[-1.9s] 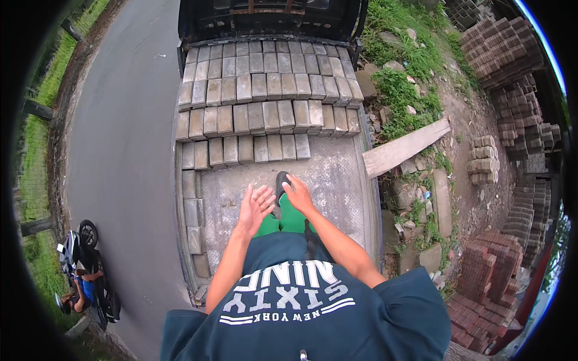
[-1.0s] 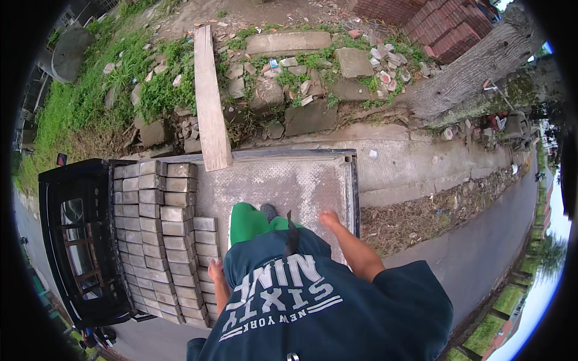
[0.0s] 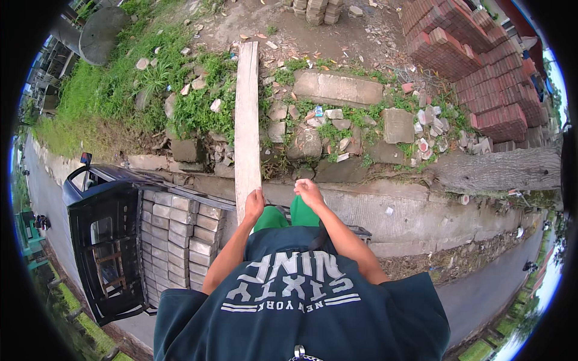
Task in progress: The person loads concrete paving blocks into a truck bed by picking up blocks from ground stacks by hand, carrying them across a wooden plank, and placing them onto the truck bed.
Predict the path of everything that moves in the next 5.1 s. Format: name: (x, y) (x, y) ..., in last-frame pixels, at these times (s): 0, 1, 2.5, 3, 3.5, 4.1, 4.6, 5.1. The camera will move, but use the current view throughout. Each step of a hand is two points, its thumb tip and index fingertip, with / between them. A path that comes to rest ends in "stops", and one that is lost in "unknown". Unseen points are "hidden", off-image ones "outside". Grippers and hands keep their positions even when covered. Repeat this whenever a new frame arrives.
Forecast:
left hand: (259, 188)/(264, 200) (274, 16)/(276, 21) outside outside outside outside outside outside
right hand: (297, 184)/(297, 183) (287, 14)/(287, 17) outside outside outside outside outside outside

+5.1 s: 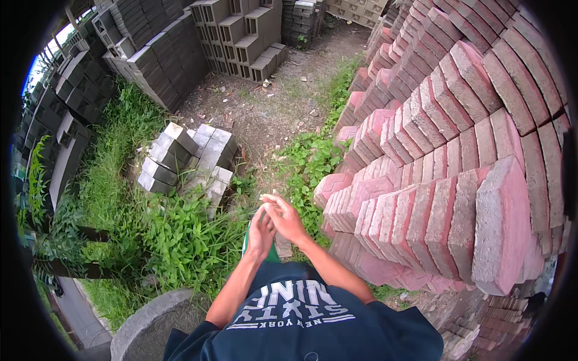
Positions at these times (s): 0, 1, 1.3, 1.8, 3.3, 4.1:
left hand: (258, 211)/(268, 203) (299, 26)/(302, 31) (290, 16)/(289, 20) (315, 9)/(315, 11) outside outside
right hand: (269, 207)/(268, 196) (306, 32)/(299, 39) (299, 15)/(292, 19) (319, 14)/(314, 18) outside outside

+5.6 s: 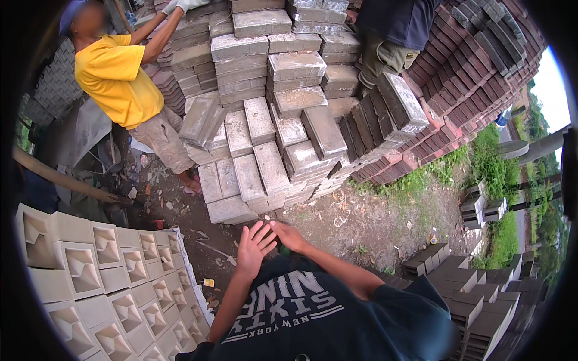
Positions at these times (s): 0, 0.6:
left hand: (242, 229)/(261, 222) (251, 228)/(256, 240)
right hand: (272, 226)/(268, 223) (302, 234)/(307, 236)

